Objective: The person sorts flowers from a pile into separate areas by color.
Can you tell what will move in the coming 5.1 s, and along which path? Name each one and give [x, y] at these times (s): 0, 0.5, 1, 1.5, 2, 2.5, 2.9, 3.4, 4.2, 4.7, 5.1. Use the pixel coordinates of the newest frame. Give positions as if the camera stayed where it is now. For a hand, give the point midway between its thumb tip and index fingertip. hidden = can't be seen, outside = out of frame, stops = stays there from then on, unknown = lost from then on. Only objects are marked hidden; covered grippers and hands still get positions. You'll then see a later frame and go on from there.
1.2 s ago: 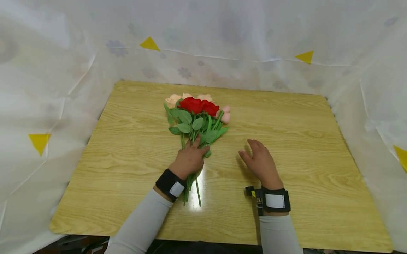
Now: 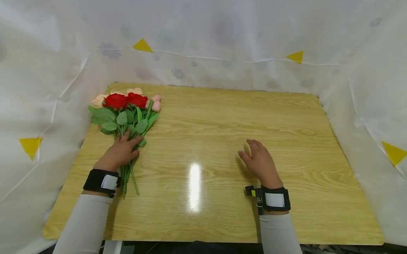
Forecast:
pink tulip: [142, 136] [149, 136] [149, 136] [149, 138] [152, 139] [173, 130] [205, 126] [223, 134] [246, 139] [289, 136] [307, 147]
left hand: [143, 144] [155, 140] [152, 147] [145, 146] [149, 145] [173, 138] [202, 139] [218, 149] [195, 146] [161, 143] [152, 144]

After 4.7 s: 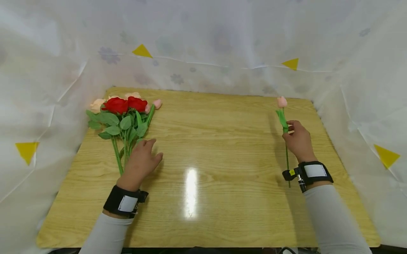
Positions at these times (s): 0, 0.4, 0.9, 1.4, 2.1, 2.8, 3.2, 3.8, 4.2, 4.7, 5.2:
pink tulip: [286, 139] [303, 151] stops
red rose: hidden hidden hidden hidden hidden hidden [120, 140] [120, 139] [132, 128] [188, 133] [219, 146]
left hand: [160, 147] [151, 148] [147, 152] [143, 154] [142, 150] [135, 147] [120, 147] [121, 142] [138, 129] [191, 134] [220, 153]
right hand: [288, 127] [303, 139] [301, 140] [300, 131] [292, 134] [290, 136] [290, 136] [290, 137] [288, 136] [259, 128] [224, 130]

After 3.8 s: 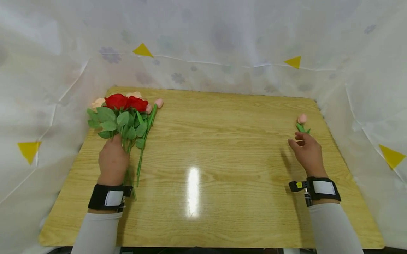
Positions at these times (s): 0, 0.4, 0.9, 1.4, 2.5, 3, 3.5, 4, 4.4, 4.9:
red rose: [120, 140] [131, 128] [188, 134] [220, 147] [238, 143] [273, 139] [275, 150] [274, 151] stops
left hand: [121, 143] [137, 129] [191, 135] [221, 154] [213, 154] [164, 140] [132, 138] [116, 143] [112, 144] [108, 144]
right hand: [295, 137] [292, 136] [262, 127] [225, 131] [244, 125] [275, 121] [274, 135] [279, 131] [280, 128] [282, 128]

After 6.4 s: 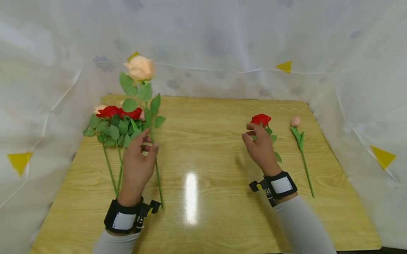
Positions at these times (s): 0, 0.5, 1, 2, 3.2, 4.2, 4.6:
peach rose: [151, 131] [201, 154] [212, 163] [231, 152] [241, 159] stops
left hand: [155, 137] [205, 159] [217, 171] [201, 171] [143, 154] [137, 154] [140, 152]
right hand: [246, 129] [215, 147] [216, 154] [234, 145] [241, 144] [236, 148] [233, 149]

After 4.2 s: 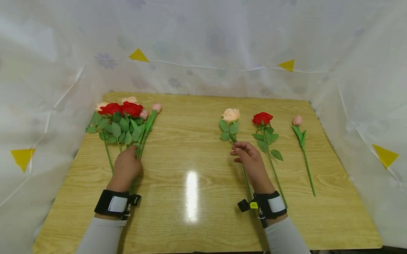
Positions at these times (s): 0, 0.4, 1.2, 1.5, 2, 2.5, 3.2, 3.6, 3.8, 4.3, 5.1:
pink tulip: [138, 147] [142, 149] [191, 146] [215, 155] [223, 153] [281, 144] [305, 156] [303, 157] stops
left hand: [138, 152] [142, 150] [191, 160] [213, 171] [214, 171] [181, 165] [165, 164] [156, 161] [151, 161] [137, 154] [127, 150]
right hand: [237, 146] [234, 147] [223, 144] [220, 145] [230, 143] [283, 131] [307, 145] [303, 147] [302, 148] [303, 144] [306, 145]

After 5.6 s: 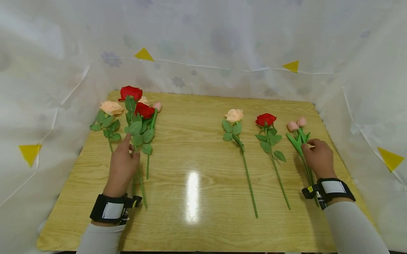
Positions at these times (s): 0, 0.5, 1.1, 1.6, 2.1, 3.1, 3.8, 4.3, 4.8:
red rose: [135, 143] [176, 141] [216, 154] [219, 158] [220, 158] [282, 157] [285, 162] stops
left hand: [135, 142] [178, 144] [216, 161] [220, 164] [222, 165] [150, 150] [127, 155] [124, 158] [111, 160]
right hand: [308, 143] [283, 128] [226, 139] [226, 142] [228, 141] [280, 140] [285, 142] [289, 141] [289, 140]

